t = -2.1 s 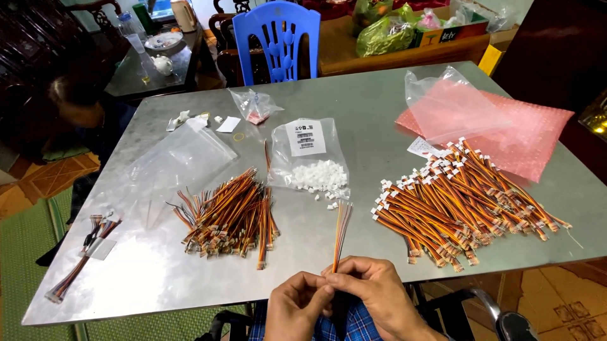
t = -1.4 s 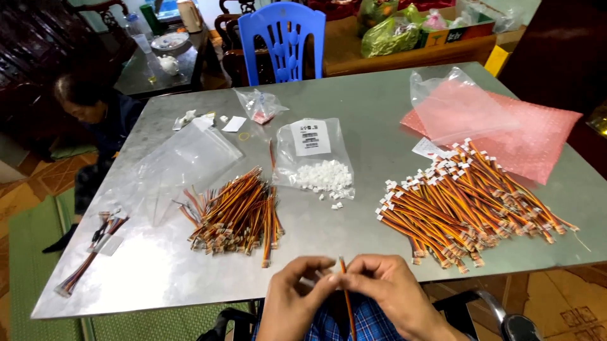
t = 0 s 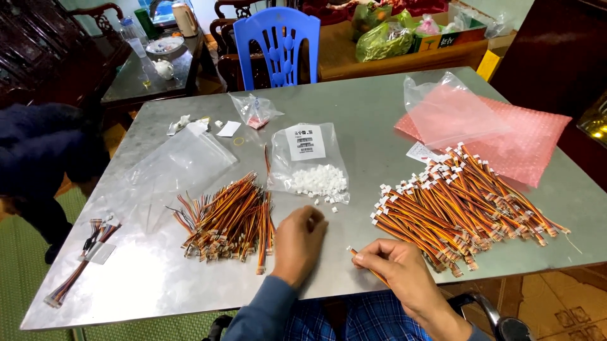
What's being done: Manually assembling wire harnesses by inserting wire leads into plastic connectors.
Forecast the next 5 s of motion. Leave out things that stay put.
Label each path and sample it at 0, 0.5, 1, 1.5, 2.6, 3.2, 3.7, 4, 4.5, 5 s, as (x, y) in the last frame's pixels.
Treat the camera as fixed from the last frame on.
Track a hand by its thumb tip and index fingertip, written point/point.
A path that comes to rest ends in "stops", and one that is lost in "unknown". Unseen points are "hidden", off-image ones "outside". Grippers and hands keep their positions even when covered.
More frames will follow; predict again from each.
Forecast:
orange multicolor wire lead: (376, 274) (342, 274) (342, 276) (341, 278) (344, 275) (340, 276) (339, 277) (339, 280) (330, 281) (357, 247)
small white plastic connector: hidden (332, 270) (333, 271) (333, 274) (335, 274) (333, 274) (334, 274) (335, 277) (326, 278) (348, 240)
left hand: (325, 224)/(321, 224) (328, 267)/(333, 263) (330, 269)/(336, 265) (331, 271)/(336, 268) (333, 273)/(339, 270) (332, 272)/(338, 269) (332, 268)/(337, 277) (330, 268)/(337, 280) (323, 271)/(324, 287) (258, 265)/(245, 272)
right hand: (355, 256)/(355, 263) (344, 275)/(344, 281) (343, 278)/(343, 282) (343, 280)/(343, 285) (348, 275)/(345, 283) (341, 276)/(342, 287) (335, 277)/(339, 289) (337, 279)/(337, 288) (330, 282)/(331, 292) (354, 246)/(356, 257)

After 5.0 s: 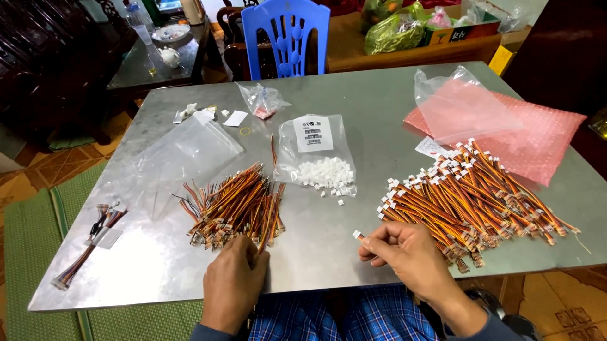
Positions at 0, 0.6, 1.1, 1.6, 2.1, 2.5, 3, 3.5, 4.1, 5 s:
orange multicolor wire lead: (366, 242) (408, 221) hidden hidden hidden hidden hidden hidden hidden hidden
orange multicolor wire lead: (270, 223) (279, 226) (352, 235) (355, 265) (350, 314) (364, 301) (393, 277) (393, 273) (347, 264) (344, 269)
small white plastic connector: (357, 234) (391, 206) hidden hidden hidden hidden hidden hidden hidden hidden
left hand: (265, 256)/(252, 263) (283, 252)/(280, 241) (342, 269)/(328, 260) (351, 305)/(336, 294) (345, 275)/(340, 278) (340, 259)/(337, 268) (346, 210)/(335, 206) (335, 219)/(334, 215) (329, 258)/(334, 255) (335, 262)/(341, 259)
right hand: (363, 240)/(364, 251) (400, 209)/(402, 215) (330, 268)/(336, 271) (353, 249)/(352, 248) (333, 285)/(349, 297) (339, 276)/(339, 280) (369, 249)/(369, 254) (368, 250)/(369, 254) (350, 265)/(346, 269) (346, 269)/(348, 276)

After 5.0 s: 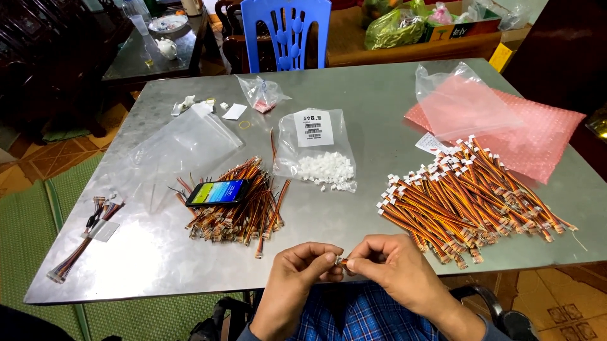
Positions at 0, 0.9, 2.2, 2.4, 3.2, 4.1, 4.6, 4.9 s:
orange multicolor wire lead: (346, 263) (347, 265) (354, 254) (398, 222) hidden hidden hidden hidden
small white plastic connector: (338, 260) (340, 261) (344, 249) (382, 211) hidden hidden hidden hidden
black smartphone: (215, 192) (215, 192) (215, 192) (215, 192) (228, 184) (305, 236) stops
left hand: (336, 256)/(342, 253) (338, 260)/(345, 259) (324, 259)/(328, 241) (189, 208)/(209, 170) (243, 223)/(211, 188) (327, 267)/(299, 245) stops
right hand: (347, 263)/(349, 270) (347, 264)/(346, 274) (348, 255)/(349, 261) (396, 212)/(398, 220) (408, 202)/(412, 190) (317, 233)/(324, 195) (313, 238)/(325, 192) (309, 242)/(326, 190)

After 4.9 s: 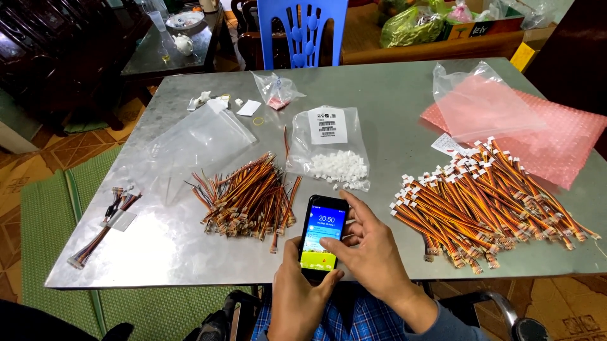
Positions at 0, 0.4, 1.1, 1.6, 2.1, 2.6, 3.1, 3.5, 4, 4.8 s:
black smartphone: (322, 238) (322, 236) (324, 238) (333, 242) (332, 241) (332, 242) (328, 243) (328, 244) (322, 244) (310, 244)
left hand: (341, 271)/(313, 241) (339, 268)/(311, 241) (339, 275)/(316, 245) (336, 276)/(326, 242) (336, 277)/(323, 239) (335, 278)/(327, 238) (336, 280)/(324, 240) (349, 285)/(325, 238) (344, 280)/(316, 243) (333, 276)/(302, 244)
right hand: (322, 242)/(341, 190) (313, 247)/(342, 188) (336, 226)/(337, 193) (349, 215)/(341, 195) (335, 233)/(343, 191) (321, 250)/(346, 191) (327, 240)/(340, 193) (327, 243)/(339, 194) (311, 254)/(338, 195) (338, 265)/(348, 221)

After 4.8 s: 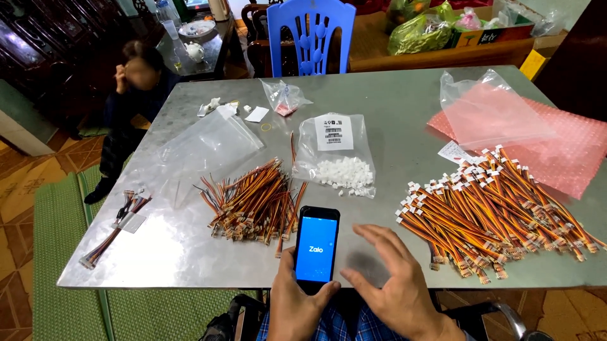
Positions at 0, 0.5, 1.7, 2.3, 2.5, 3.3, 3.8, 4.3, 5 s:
black smartphone: (316, 249) (279, 250) (289, 269) (291, 271) (292, 271) (182, 255) (176, 252) stops
left hand: (339, 282)/(308, 249) (304, 280)/(272, 251) (312, 296)/(287, 269) (314, 299)/(291, 270) (314, 301)/(291, 270) (212, 276)/(178, 255) (201, 271)/(162, 252) (203, 274)/(176, 255) (217, 266)/(185, 223)
right hand: (344, 270)/(354, 227) (397, 242)/(412, 199) (301, 313)/(307, 267) (297, 314)/(307, 267) (297, 314)/(307, 271) (366, 249)/(370, 228) (370, 256)/(373, 234) (373, 259)/(375, 235) (404, 268)/(402, 241)

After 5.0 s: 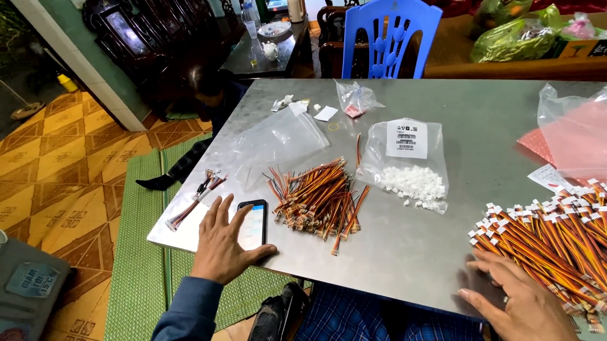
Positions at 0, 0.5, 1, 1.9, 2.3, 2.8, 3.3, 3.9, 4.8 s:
orange multicolor wire lead: hidden hidden hidden hidden hidden hidden (312, 184) (397, 243) (440, 300)
left hand: (275, 250)/(252, 205) (274, 250)/(253, 202) (269, 263)/(240, 208) (256, 276)/(237, 241) (269, 243)/(258, 220) (298, 182)/(296, 183) (306, 205)/(311, 207) (406, 280)/(386, 257) outside/(422, 315)
right hand: (467, 294)/(468, 265) (466, 295)/(469, 265) (463, 295)/(469, 265) (465, 295)/(468, 267) (462, 294)/(466, 266) (466, 296)/(470, 271) (473, 292)/(479, 270) (421, 286)/(417, 279) (439, 279)/(444, 289)

